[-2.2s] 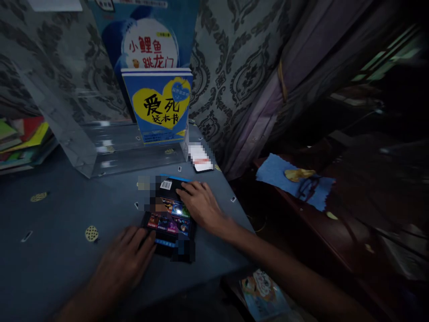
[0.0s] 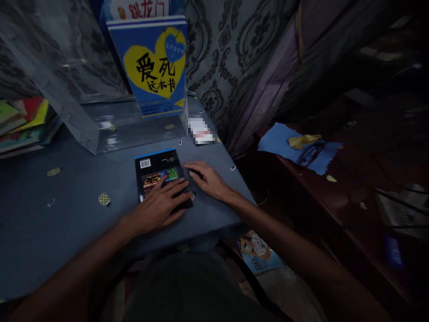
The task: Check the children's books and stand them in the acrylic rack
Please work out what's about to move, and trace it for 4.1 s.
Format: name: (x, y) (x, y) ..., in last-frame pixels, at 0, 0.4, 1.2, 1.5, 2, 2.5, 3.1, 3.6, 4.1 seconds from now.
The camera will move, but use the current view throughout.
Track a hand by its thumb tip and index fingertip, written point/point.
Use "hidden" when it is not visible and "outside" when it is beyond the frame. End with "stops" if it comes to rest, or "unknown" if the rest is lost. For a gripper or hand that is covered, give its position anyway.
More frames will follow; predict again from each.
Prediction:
blue book with Earth cover and black back: (163, 182) (148, 178) (151, 175) (148, 174) (151, 173) (154, 167) stops
left hand: (184, 209)/(192, 197) (170, 189)/(164, 187) (176, 168)/(169, 172) (176, 170)/(169, 172) (149, 186)/(147, 174) (157, 193)/(157, 178) (152, 192)/(159, 182) (160, 195)/(158, 182) (142, 160)/(143, 154)
right hand: (190, 172)/(180, 167) (187, 164)/(176, 156) (194, 157)/(185, 148) (187, 170)/(175, 161) (170, 161)/(165, 153) (168, 155)/(162, 148) (180, 175)/(170, 173) (180, 196)/(172, 192) (156, 161)/(153, 150)

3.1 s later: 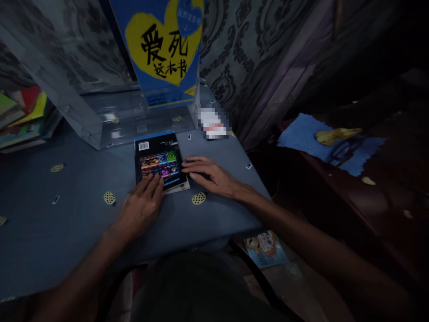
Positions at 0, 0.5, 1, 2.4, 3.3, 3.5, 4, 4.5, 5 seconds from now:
blue book with Earth cover and black back: (161, 164) (158, 164) (161, 166) (173, 240) (170, 182) (171, 182) (171, 181) stops
left hand: (160, 192)/(166, 180) (168, 195)/(166, 181) (148, 157)/(149, 150) (141, 211)/(155, 203) (151, 168)/(154, 157) (152, 167)/(155, 153) (157, 164)/(161, 154) (191, 212)/(202, 201) (188, 212)/(196, 204)
right hand: (190, 175)/(179, 172) (191, 198)/(181, 193) (163, 158)/(159, 146) (207, 242)/(182, 237) (165, 171)/(163, 165) (158, 178)/(149, 164) (188, 152)/(180, 145) (185, 154)/(179, 146) (186, 155)/(180, 147)

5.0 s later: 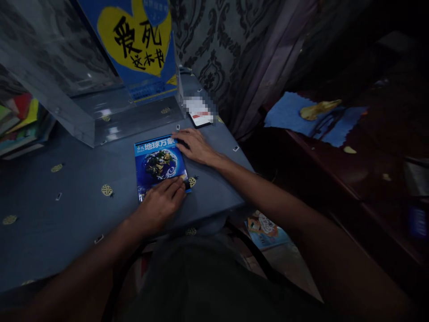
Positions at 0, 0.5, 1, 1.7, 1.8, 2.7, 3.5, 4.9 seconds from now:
blue book with Earth cover and black back: (161, 167) (161, 167) (145, 166) (145, 166) (144, 165) (166, 165) (165, 166) (162, 164)
left hand: (179, 195)/(187, 188) (189, 198)/(194, 185) (164, 176)/(160, 176) (171, 152)/(166, 157) (173, 151)/(166, 157) (152, 146)/(153, 143) (149, 149)/(151, 141) (133, 144)/(132, 139)
right hand: (176, 145)/(170, 137) (176, 145)/(169, 138) (179, 138)/(171, 136) (183, 128)/(176, 125) (181, 132)/(173, 129) (169, 146)/(164, 140) (167, 149)/(165, 135) (160, 161)/(164, 143)

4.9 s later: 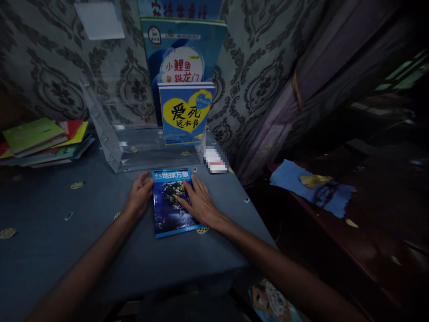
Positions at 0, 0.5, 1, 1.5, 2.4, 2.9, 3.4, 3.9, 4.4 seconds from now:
blue book with Earth cover and black back: (176, 200) (177, 195) (178, 195) (178, 199) (176, 199) (177, 201) (180, 198) (176, 171) (177, 179)
left hand: (156, 177)/(154, 172) (157, 172)/(159, 174) (167, 177)/(165, 175) (162, 183)/(161, 170) (166, 187)/(165, 174) (162, 185)/(161, 173) (163, 175)/(163, 172) (146, 154)/(147, 149) unknown
right hand: (176, 198)/(181, 180) (190, 182)/(188, 173) (192, 180)/(189, 183) (192, 184)/(193, 180) (182, 201)/(182, 186) (185, 215)/(185, 195) (197, 191)/(195, 177) (197, 169)/(195, 158) (200, 182)/(197, 170)

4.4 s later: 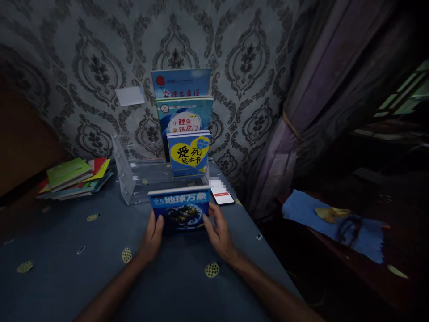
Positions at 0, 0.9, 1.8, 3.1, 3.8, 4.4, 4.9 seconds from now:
blue book with Earth cover and black back: (182, 212) (201, 226) (188, 207) (190, 172) stops
right hand: (203, 215)/(200, 203) (205, 226)/(202, 212) (202, 211)/(206, 195) (210, 172)/(206, 167) (210, 175)/(206, 163) (210, 176)/(207, 166) (207, 168)/(207, 163)

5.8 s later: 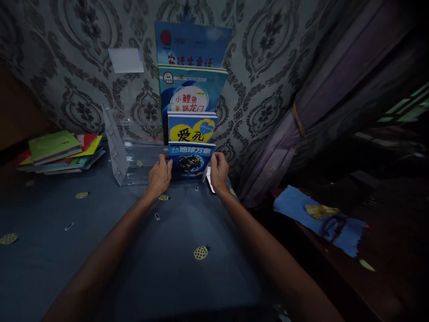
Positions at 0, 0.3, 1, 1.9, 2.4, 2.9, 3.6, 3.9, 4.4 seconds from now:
thin lime-green book: (54, 145) (54, 145) (50, 146) (61, 188) (100, 218) (184, 244) (175, 241) (172, 245) (170, 247)
left hand: (169, 161)/(167, 160) (166, 167)/(165, 163) (68, 152)/(53, 150) (59, 220)/(76, 206) (67, 212)/(71, 205) (142, 263)/(154, 254) (136, 235)/(148, 222) (142, 231)/(151, 219) (148, 238)/(152, 223)
right hand: (212, 154)/(208, 159) (209, 156)/(208, 154) (206, 192)/(204, 191) (198, 199)/(198, 196) (193, 206)/(190, 202) (192, 207)/(186, 203) (194, 232)/(187, 226) (184, 228)/(175, 223) (169, 214)/(160, 205)

